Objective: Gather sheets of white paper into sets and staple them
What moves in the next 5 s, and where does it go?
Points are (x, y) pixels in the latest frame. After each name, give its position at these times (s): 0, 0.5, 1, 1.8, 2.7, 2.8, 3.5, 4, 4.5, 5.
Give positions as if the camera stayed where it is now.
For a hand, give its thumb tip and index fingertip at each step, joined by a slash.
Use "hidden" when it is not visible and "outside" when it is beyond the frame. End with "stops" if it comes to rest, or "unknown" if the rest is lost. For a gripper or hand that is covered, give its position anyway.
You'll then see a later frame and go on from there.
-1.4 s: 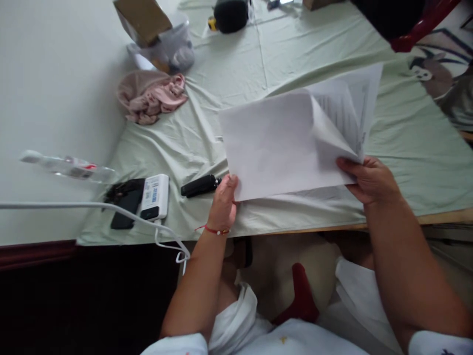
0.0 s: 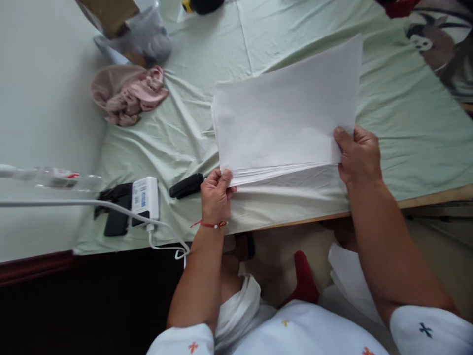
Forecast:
stack of white paper sheets: (283, 119) (294, 112) (285, 126) (279, 92) (290, 138) (289, 152) (285, 135) (280, 137) stops
left hand: (235, 169)/(225, 179) (241, 170)/(232, 180) (224, 164)/(226, 175) (226, 156)/(217, 160) (242, 170)/(235, 164) (243, 169)/(235, 167) (237, 167)/(235, 162) (240, 166)/(235, 161) (239, 161)/(238, 157) (235, 165)/(238, 163)
right hand: (332, 125)/(329, 127) (337, 124)/(339, 125) (329, 131)/(331, 130) (332, 140)/(341, 132) (317, 153)/(325, 139) (316, 154)/(322, 143) (325, 155)/(331, 148) (314, 156)/(317, 140) (315, 148)/(322, 150) (317, 152)/(319, 149)

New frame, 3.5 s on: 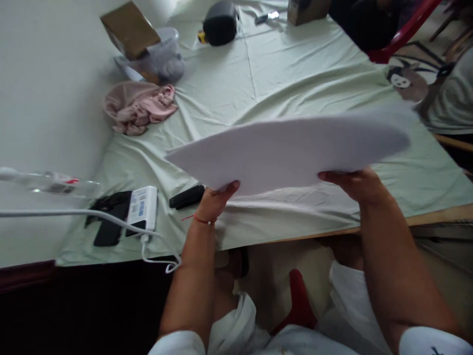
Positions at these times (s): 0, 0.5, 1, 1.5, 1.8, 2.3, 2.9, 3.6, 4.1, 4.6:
stack of white paper sheets: (285, 155) (279, 156) (277, 153) (278, 155) (269, 163) (262, 170) (265, 155) (268, 142) (260, 152) (259, 152)
left hand: (238, 182)/(236, 176) (241, 181)/(236, 176) (241, 176)/(239, 171) (237, 179)/(239, 177) (233, 183)/(234, 183) (237, 188)/(230, 206) (225, 191)/(226, 190) (170, 198)/(166, 196) (191, 192)/(195, 188) (201, 192)/(203, 192)
right hand: (320, 175)/(326, 169) (310, 176)/(313, 161) (311, 168)/(317, 169) (313, 172)/(315, 169) (308, 168)/(311, 172) (298, 167)/(303, 174) (297, 157)/(308, 166) (297, 156)/(300, 159) (289, 161)/(290, 165) (287, 161)/(289, 164)

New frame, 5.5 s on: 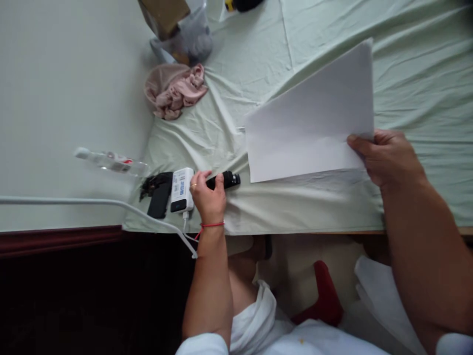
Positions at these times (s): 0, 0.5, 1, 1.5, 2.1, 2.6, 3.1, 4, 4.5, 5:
stack of white paper sheets: (310, 126) (314, 125) (315, 138) (338, 119) (354, 112) (357, 118) (356, 113) (342, 134) (335, 143) (334, 138)
left hand: (218, 173)/(215, 173) (248, 172)/(245, 169) (259, 162)/(257, 173) (274, 160)/(270, 166) (283, 162)/(268, 174) (267, 151)/(269, 165) (263, 149)/(264, 160) (273, 159)/(263, 151) (277, 169)/(267, 164) (273, 168)/(261, 163)
right hand: (345, 140)/(348, 141) (357, 140)/(366, 139) (367, 143)/(368, 144) (393, 125)/(393, 133) (402, 130)/(404, 134) (399, 142)/(403, 141) (401, 139)/(402, 137) (385, 148)/(404, 127) (367, 156)/(382, 144) (365, 156)/(376, 139)

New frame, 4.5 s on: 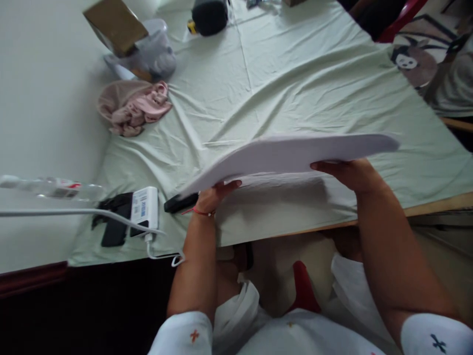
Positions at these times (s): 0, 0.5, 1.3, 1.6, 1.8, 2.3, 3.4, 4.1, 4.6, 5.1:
stack of white paper sheets: (285, 157) (285, 152) (279, 148) (279, 148) (282, 145) (273, 152) (261, 153) (258, 151) (255, 147) (263, 142)
left hand: (241, 182)/(231, 178) (238, 181)/(226, 177) (234, 172)/(235, 168) (236, 173)/(237, 170) (238, 178)/(234, 174) (238, 176)/(234, 169) (224, 180)/(230, 178) (229, 200)/(226, 219) (220, 201)/(219, 219) (157, 198)/(167, 199)
right hand: (309, 167)/(319, 156) (309, 166)/(315, 152) (313, 160)/(319, 160) (313, 159)/(316, 159) (313, 158)/(319, 151) (311, 160)/(314, 162) (301, 161)/(305, 164) (294, 163)/(306, 167) (288, 172)/(307, 177) (283, 165)/(300, 171)

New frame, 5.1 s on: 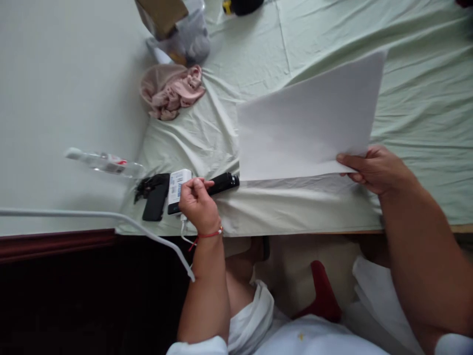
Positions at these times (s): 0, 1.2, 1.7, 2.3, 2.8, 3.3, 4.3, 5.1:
stack of white paper sheets: (307, 128) (295, 140) (303, 136) (333, 132) (348, 125) (347, 114) (345, 121) (347, 119)
left hand: (194, 179)/(203, 182) (225, 176)/(233, 175) (211, 172)/(208, 170) (273, 172)/(273, 174) (283, 159)/(269, 175) (272, 154)/(259, 171) (267, 158)/(257, 168) (268, 160)/(259, 167)
right hand: (329, 156)/(347, 164) (324, 164)/(333, 170) (330, 161)/(334, 161) (372, 158)/(373, 156) (392, 141)/(396, 138) (383, 134)/(383, 129) (383, 136)/(381, 136) (383, 136)/(387, 137)

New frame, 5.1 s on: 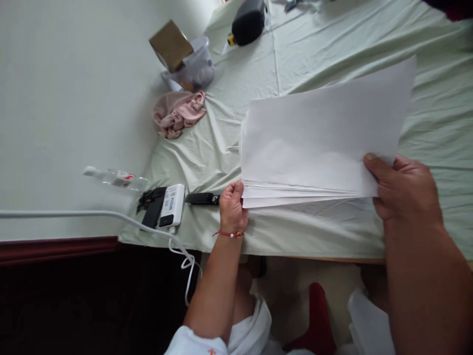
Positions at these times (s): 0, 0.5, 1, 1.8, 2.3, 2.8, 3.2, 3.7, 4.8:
stack of white paper sheets: (319, 141) (313, 142) (320, 140) (313, 142) (318, 140) (321, 138) (319, 140) (312, 143) (302, 150)
left hand: (244, 180)/(242, 185) (233, 179)/(240, 190) (233, 183)/(238, 191) (232, 185)/(227, 184) (229, 193)/(231, 189) (238, 190)/(240, 188) (245, 184)/(242, 190) (247, 184)/(241, 191) (229, 175)/(240, 182)
right hand: (359, 158)/(365, 158) (355, 156)/(366, 155) (362, 154)/(368, 158) (346, 156)/(369, 161) unknown

